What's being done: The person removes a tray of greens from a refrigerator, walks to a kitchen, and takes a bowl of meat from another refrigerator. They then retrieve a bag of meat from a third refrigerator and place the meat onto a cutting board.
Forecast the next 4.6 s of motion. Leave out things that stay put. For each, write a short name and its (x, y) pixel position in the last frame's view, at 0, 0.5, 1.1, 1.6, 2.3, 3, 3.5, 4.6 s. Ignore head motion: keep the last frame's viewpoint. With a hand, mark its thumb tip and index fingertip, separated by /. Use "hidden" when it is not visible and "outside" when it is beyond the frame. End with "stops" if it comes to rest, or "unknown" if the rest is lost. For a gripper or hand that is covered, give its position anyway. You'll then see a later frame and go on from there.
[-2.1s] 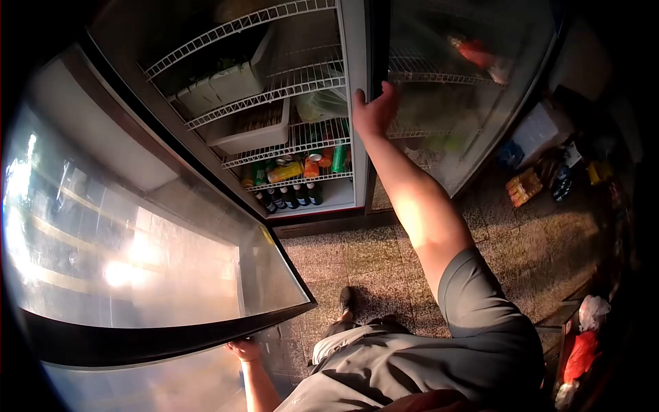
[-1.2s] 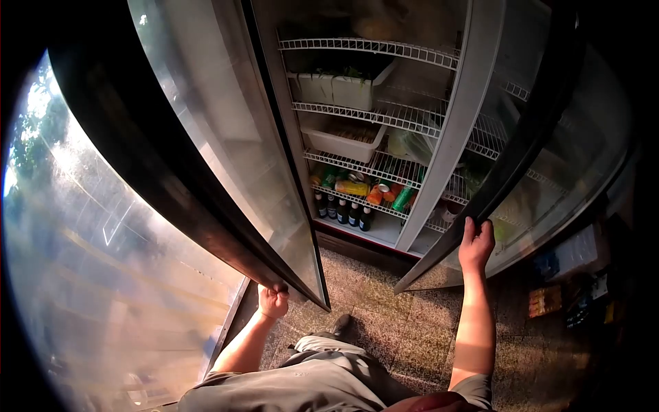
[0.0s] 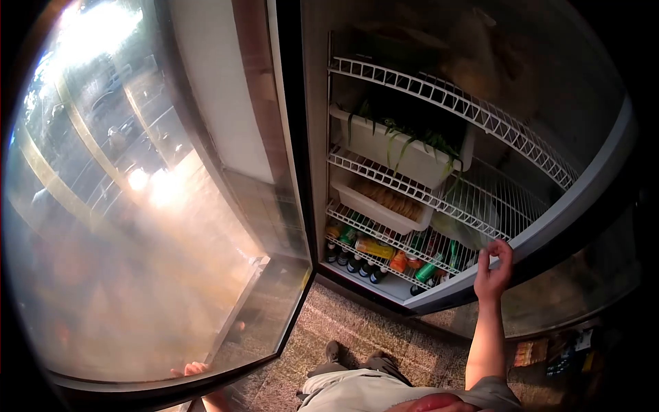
glass fridge door with black frame: (165, 211) (163, 220) (162, 204) (243, 171) stops
white tray of leafy greens: (402, 134) (399, 139) (416, 174) (414, 178) (416, 194) (418, 187) (406, 136) (398, 121)
left hand: (178, 373)/(197, 376) (181, 382)/(191, 375) (200, 371)/(202, 367) (360, 256)/(357, 252) (454, 186)/(452, 151) (472, 171)/(465, 134) (425, 231)/(418, 229) (415, 337)/(408, 335)
right hand: (485, 252)/(495, 242) (463, 138)/(460, 147) (488, 208)/(481, 206) (462, 226)/(455, 221) (450, 240)/(447, 234) (458, 223)/(448, 220) (472, 160)/(468, 169) (438, 366)/(445, 368)

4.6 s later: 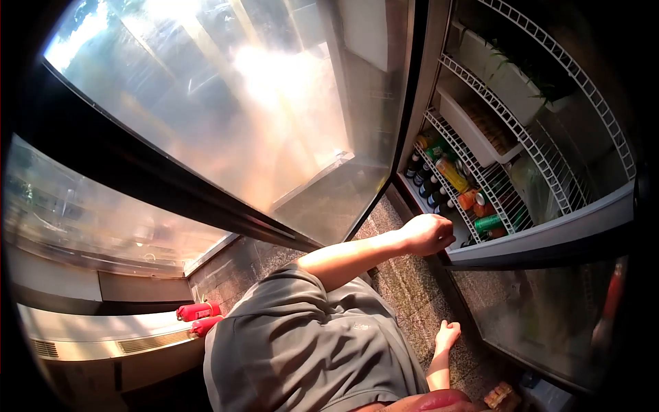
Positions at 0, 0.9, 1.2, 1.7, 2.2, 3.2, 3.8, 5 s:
glass fridge door with black frame: (252, 113) (281, 126) (285, 121) (299, 114) (472, 117) (544, 150) (560, 179) hidden
left hand: (451, 241)/(446, 236) (325, 264)/(317, 252) (317, 268)/(307, 263) (346, 277)/(348, 267) (406, 297)/(406, 282) (494, 270)/(500, 250) (465, 331)/(456, 328) outside
right hand: (445, 321)/(448, 328) (422, 351)/(425, 359) (401, 372)/(404, 379) (401, 371)/(398, 375) (373, 379)/(370, 383) (438, 375)/(435, 374) outside outside

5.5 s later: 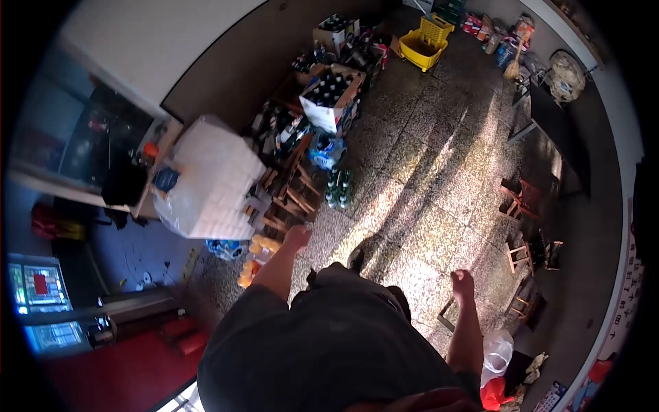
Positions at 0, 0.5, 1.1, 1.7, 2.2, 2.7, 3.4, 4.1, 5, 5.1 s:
left hand: (311, 232)/(305, 235) (406, 131)/(403, 133) (420, 80)/(417, 82) (477, 48)/(470, 50) (493, 27)/(488, 28) (477, 5)/(475, 7) (470, 4)/(473, 7) outside outside outside
right hand: (453, 273)/(456, 272) (460, 260)/(461, 266) (495, 94)/(496, 95) (519, 109)/(519, 113) (513, 40)/(514, 44) (518, 53)/(519, 54) (487, 2)/(488, 4) outside outside outside

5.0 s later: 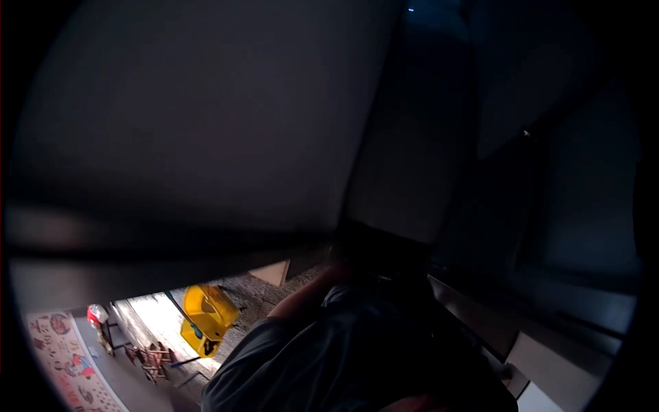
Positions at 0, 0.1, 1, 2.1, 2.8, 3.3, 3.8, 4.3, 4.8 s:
left hand: (357, 272)/(357, 268) (370, 251)/(368, 249) (366, 125)/(361, 134) (387, 19)/(386, 21) outside outside outside outside outside
right hand: (424, 287)/(425, 285) (435, 270)/(436, 267) (458, 48)/(459, 53) outside (459, 3)/(460, 4) outside outside outside outside

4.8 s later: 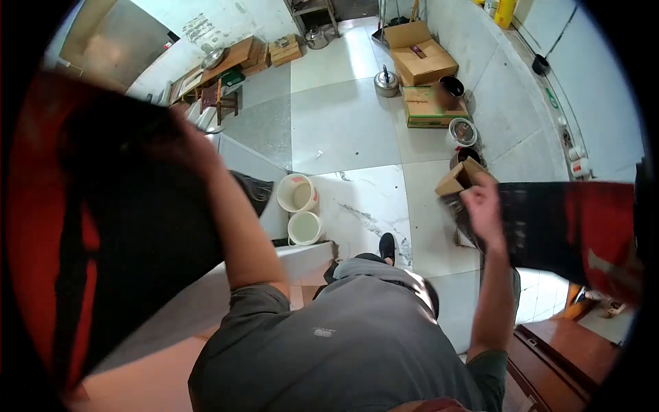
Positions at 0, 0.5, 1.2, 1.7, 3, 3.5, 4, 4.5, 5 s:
black and red curtain panel: (129, 232) (170, 142) (146, 295) stops
black and red curtain panel: (561, 232) (538, 273) hidden hidden (180, 134) stops
empty white plastic tub: hidden (128, 176) (128, 176) (128, 176) (128, 174) (110, 155) (114, 161) (125, 168) hidden
left hand: (179, 109)/(139, 133) (187, 77)/(158, 92) (286, 126)/(286, 138) (237, 106)/(240, 114) (142, 163)/(147, 165) (119, 135)/(122, 142) (132, 146)/(136, 147) (133, 151)/(138, 151) (186, 88)/(190, 87)
right hand: (468, 198)/(477, 180) (451, 231)/(453, 233) (393, 37)/(396, 41) (323, 34)/(325, 36) (204, 73)/(206, 71) (162, 114)/(164, 112) (126, 160)/(131, 161) (124, 163)/(124, 171) (151, 126)/(151, 135)

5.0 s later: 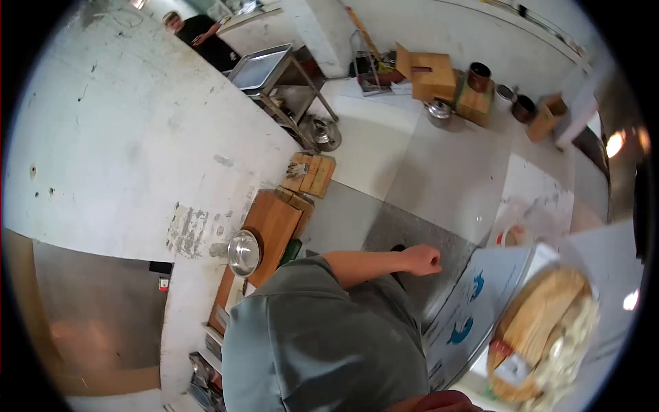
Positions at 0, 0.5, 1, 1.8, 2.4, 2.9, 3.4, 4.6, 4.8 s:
left hand: (440, 268)/(433, 264) outside unknown
right hand: (481, 356)/(492, 360) (496, 192)/(503, 190) (593, 132)/(594, 131) (622, 138)/(622, 140) unknown

